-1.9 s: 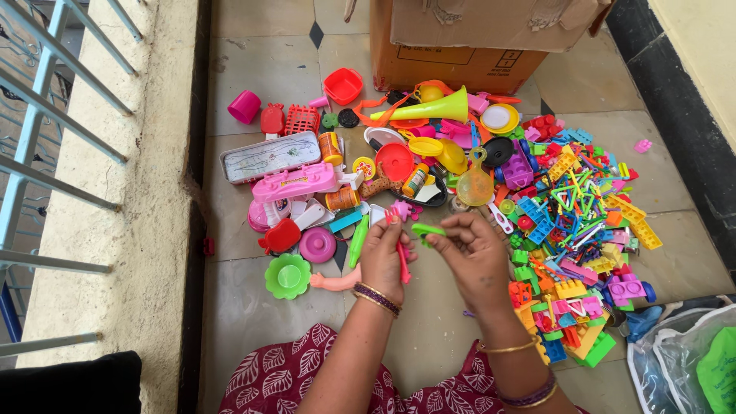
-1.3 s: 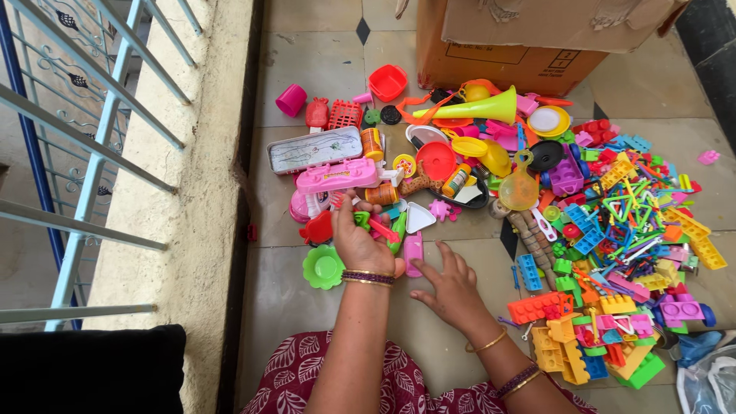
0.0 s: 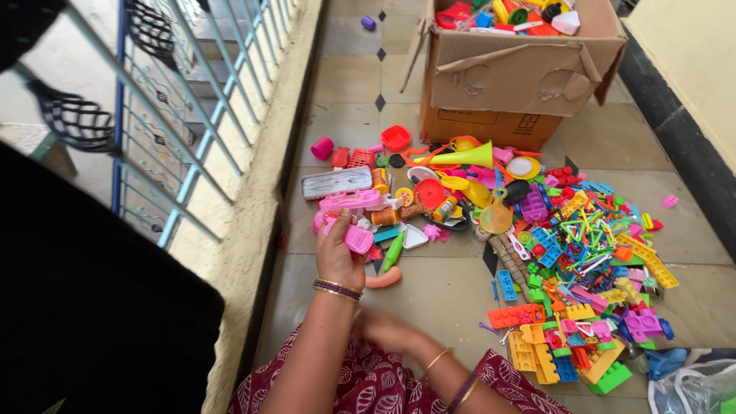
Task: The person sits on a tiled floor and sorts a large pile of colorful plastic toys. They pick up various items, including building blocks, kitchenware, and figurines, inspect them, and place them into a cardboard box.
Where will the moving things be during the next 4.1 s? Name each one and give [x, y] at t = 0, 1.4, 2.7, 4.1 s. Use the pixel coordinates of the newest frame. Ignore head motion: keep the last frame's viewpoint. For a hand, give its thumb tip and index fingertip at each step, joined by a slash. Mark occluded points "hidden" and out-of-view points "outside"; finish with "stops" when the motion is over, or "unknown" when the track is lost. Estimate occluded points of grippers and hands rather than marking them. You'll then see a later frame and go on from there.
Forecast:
red toy fork: hidden [278, 210] hidden [360, 237]
small flat pink toy piece: [358, 238] [317, 226] [336, 233] [354, 235]
green flower-shaped bowl: hidden [331, 244] [306, 203] [332, 202]
pink toy stove: [351, 201] [351, 201] [364, 200] [374, 223]
left hand: [347, 213]/[345, 210] [293, 205]/[283, 200] [305, 210]/[307, 202] [332, 213]/[342, 204]
right hand: [353, 325]/[346, 323] [327, 265]/[327, 256] [369, 213]/[362, 200] [386, 222]/[385, 207]

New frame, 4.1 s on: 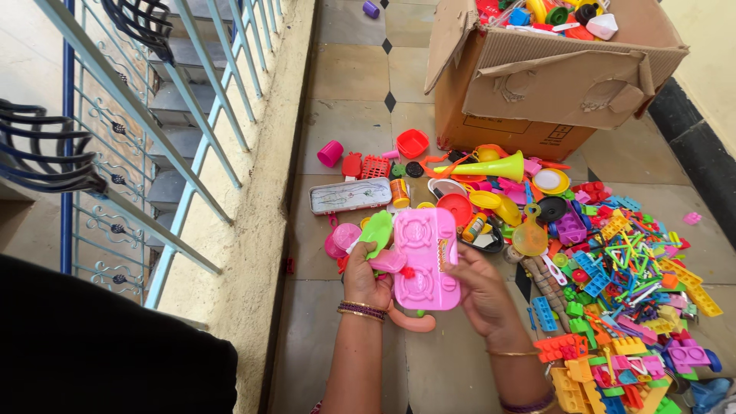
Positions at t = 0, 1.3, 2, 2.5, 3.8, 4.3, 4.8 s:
red toy fork: [406, 273] [401, 244] outside hidden hidden hidden hidden
small flat pink toy piece: [388, 262] [403, 264] outside hidden hidden hidden hidden
green flower-shaped bowl: [376, 232] [439, 234] outside hidden hidden hidden hidden
pink toy stove: [425, 259] [427, 240] outside [535, 23] hidden hidden hidden
peach toy sausage: [409, 322] [409, 322] [409, 322] [409, 322] [422, 241] [370, 225] [379, 245]
green toy bottle: [417, 286] [417, 286] [417, 286] [417, 286] [417, 286] [436, 267] [447, 244]
left hand: [372, 244]/[381, 231] [371, 231]/[367, 206] [363, 233]/[358, 225] [336, 231]/[332, 227] [417, 240]/[409, 227] [374, 232]/[379, 231] [398, 238]/[400, 239]
right hand: [449, 263]/[441, 241] [437, 277]/[429, 263] [547, 26]/outside [392, 268]/[398, 224] [441, 279]/[445, 266] [422, 302]/[428, 282] [451, 270]/[461, 262]

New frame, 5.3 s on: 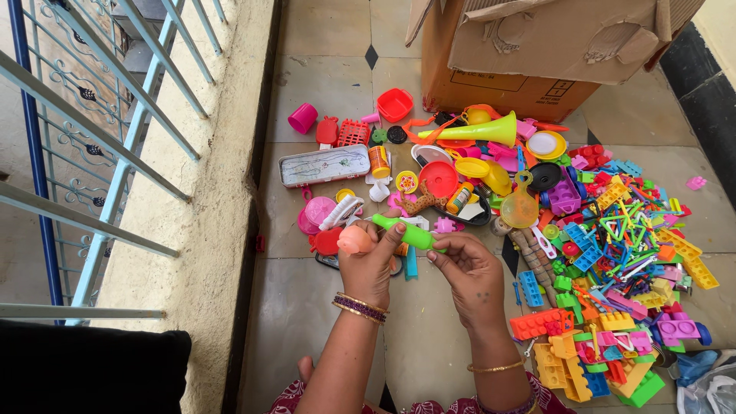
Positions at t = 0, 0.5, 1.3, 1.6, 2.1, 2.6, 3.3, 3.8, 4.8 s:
peach toy sausage: [355, 240] [360, 247] [391, 256] [393, 258] [391, 253] [385, 242] [381, 239] stops
green toy bottle: [406, 232] [423, 229] [444, 243] [437, 245] [428, 253] [422, 262] [418, 257] [416, 253] [415, 251]
left hand: [401, 225]/[377, 235] [410, 231]/[388, 237] [434, 252]/[409, 249] [436, 260]/[407, 251] [432, 258]/[405, 251] [422, 260]/[415, 243] [421, 253]/[420, 238] [415, 249]/[392, 249] [419, 252]/[400, 242]
right hand: [431, 256]/[437, 244] [448, 253]/[457, 236] [434, 261]/[443, 232] [434, 264]/[439, 240] [427, 269]/[425, 244] [428, 273]/[421, 253] [422, 266]/[413, 247] [424, 263]/[424, 231] [420, 264]/[422, 230]

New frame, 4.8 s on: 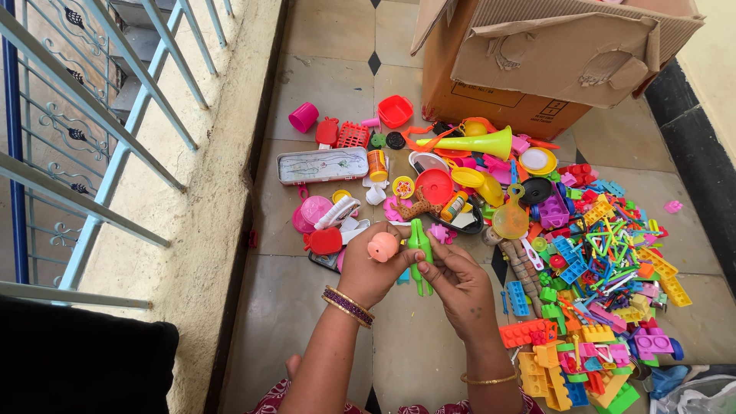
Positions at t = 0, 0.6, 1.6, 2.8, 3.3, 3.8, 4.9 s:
peach toy sausage: [383, 246] [366, 235] [353, 248] [327, 233] [351, 231] [374, 223] [358, 221]
green toy bottle: [420, 254] [421, 243] [422, 246] [366, 229] [387, 242] [409, 277] [405, 252]
white triangular toy dish: hidden hidden hidden [434, 253] [445, 247] [400, 244] [385, 241]
light pink toy figurine: [438, 232] [438, 232] [438, 232] [438, 232] [438, 232] [438, 232] [444, 258]
left hand: [421, 256]/[402, 245] [416, 241]/[387, 243] [399, 225]/[379, 237] [357, 215]/[342, 202] [383, 224]/[364, 212] [409, 236]/[393, 227] [364, 214]/[380, 212]
right hand: [422, 268]/[425, 235] [420, 263]/[432, 238] [423, 265]/[436, 242] [424, 268]/[439, 244] [433, 259]/[451, 245] [401, 278]/[424, 235] [434, 268]/[437, 251]

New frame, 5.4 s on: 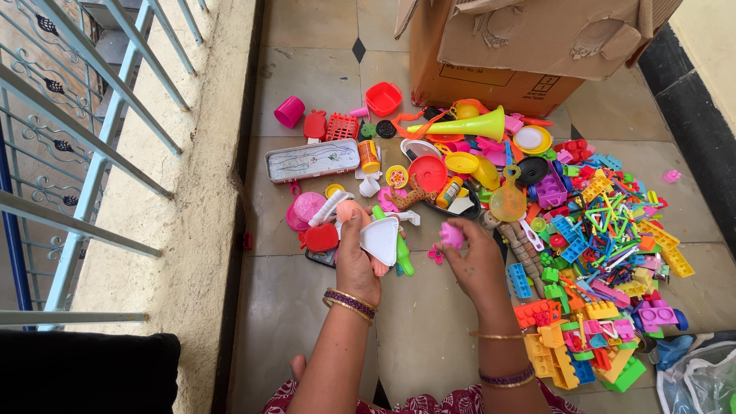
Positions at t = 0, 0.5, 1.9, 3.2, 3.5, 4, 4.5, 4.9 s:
peach toy sausage: [352, 216] [376, 222] [378, 217] [389, 230] [401, 233] [325, 213] [313, 216] [317, 215]
green toy bottle: [400, 251] [413, 260] [406, 271] [409, 283] [410, 293] [374, 246] stops
white triangular toy dish: [381, 239] [396, 254] [401, 259] [405, 258] [410, 270] [356, 232] stops
light pink toy figurine: [451, 235] [395, 248] [401, 247] [404, 256] [409, 268] [355, 230] stops
small dark pink toy piece: [436, 254] [436, 254] [436, 254] [442, 235] [383, 262] [344, 221] [336, 219] [343, 220]
left hand: [353, 213]/[370, 209] [371, 217]/[388, 216] [381, 217]/[393, 214] [379, 216]/[402, 223] [389, 220]/[416, 237] [340, 206]/[350, 207] [328, 207]/[337, 207] [333, 207]/[339, 214]
right hand: [436, 245]/[449, 219] [396, 273]/[397, 240] [404, 265]/[415, 237] [444, 237]/[445, 225] [421, 255]/[415, 245] [430, 242]/[435, 229] [402, 268]/[411, 268] [401, 268]/[416, 262]

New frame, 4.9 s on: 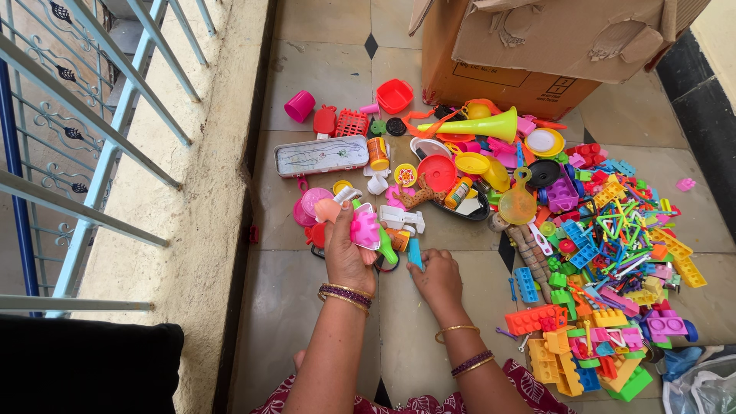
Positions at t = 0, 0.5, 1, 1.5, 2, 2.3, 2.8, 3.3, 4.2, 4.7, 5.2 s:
peach toy sausage: [329, 212] [350, 216] [372, 222] [336, 219] [378, 227] [386, 228] [423, 243] outside hidden hidden hidden
green toy bottle: [383, 241] [397, 259] [408, 274] [391, 253] [423, 273] [423, 278] [423, 286] outside hidden hidden hidden
white triangular toy dish: [366, 228] [384, 241] [396, 266] [372, 251] [407, 268] [418, 268] [436, 267] outside hidden hidden hidden
light pink toy figurine: [366, 227] [383, 238] [396, 260] [370, 245] [405, 262] [421, 261] [445, 258] outside hidden hidden hidden
small dark pink toy piece: [365, 216] [386, 226] hidden hidden hidden [412, 250] [446, 251] outside hidden hidden hidden
flat blue plastic piece: [414, 253] [453, 216] [403, 236] [373, 224] [409, 237] [423, 250] [540, 81] outside hidden hidden hidden
small dark red toy piece: [253, 235] [253, 235] [253, 235] [253, 235] [253, 235] [253, 235] [253, 235] [253, 235] [253, 235] [253, 235] [269, 229]
left hand: [346, 204]/[351, 211] [369, 211]/[370, 217] [402, 230]/[389, 223] [367, 218]/[362, 207] [409, 235]/[397, 215] [404, 230]/[402, 216] [387, 229]/[407, 232] [379, 218]/[383, 218] [337, 210]/[333, 209] [329, 209]/[325, 206] [318, 211]/[313, 207]
right hand: [409, 268]/[424, 262] [462, 231]/[458, 222] [418, 251]/[415, 242] [519, 222]/[517, 212] [425, 248]/[448, 204] [401, 259]/[406, 226] [436, 258]/[439, 235] outside [264, 263]/[256, 241] [289, 239]/[283, 236] [274, 247]/[266, 234]

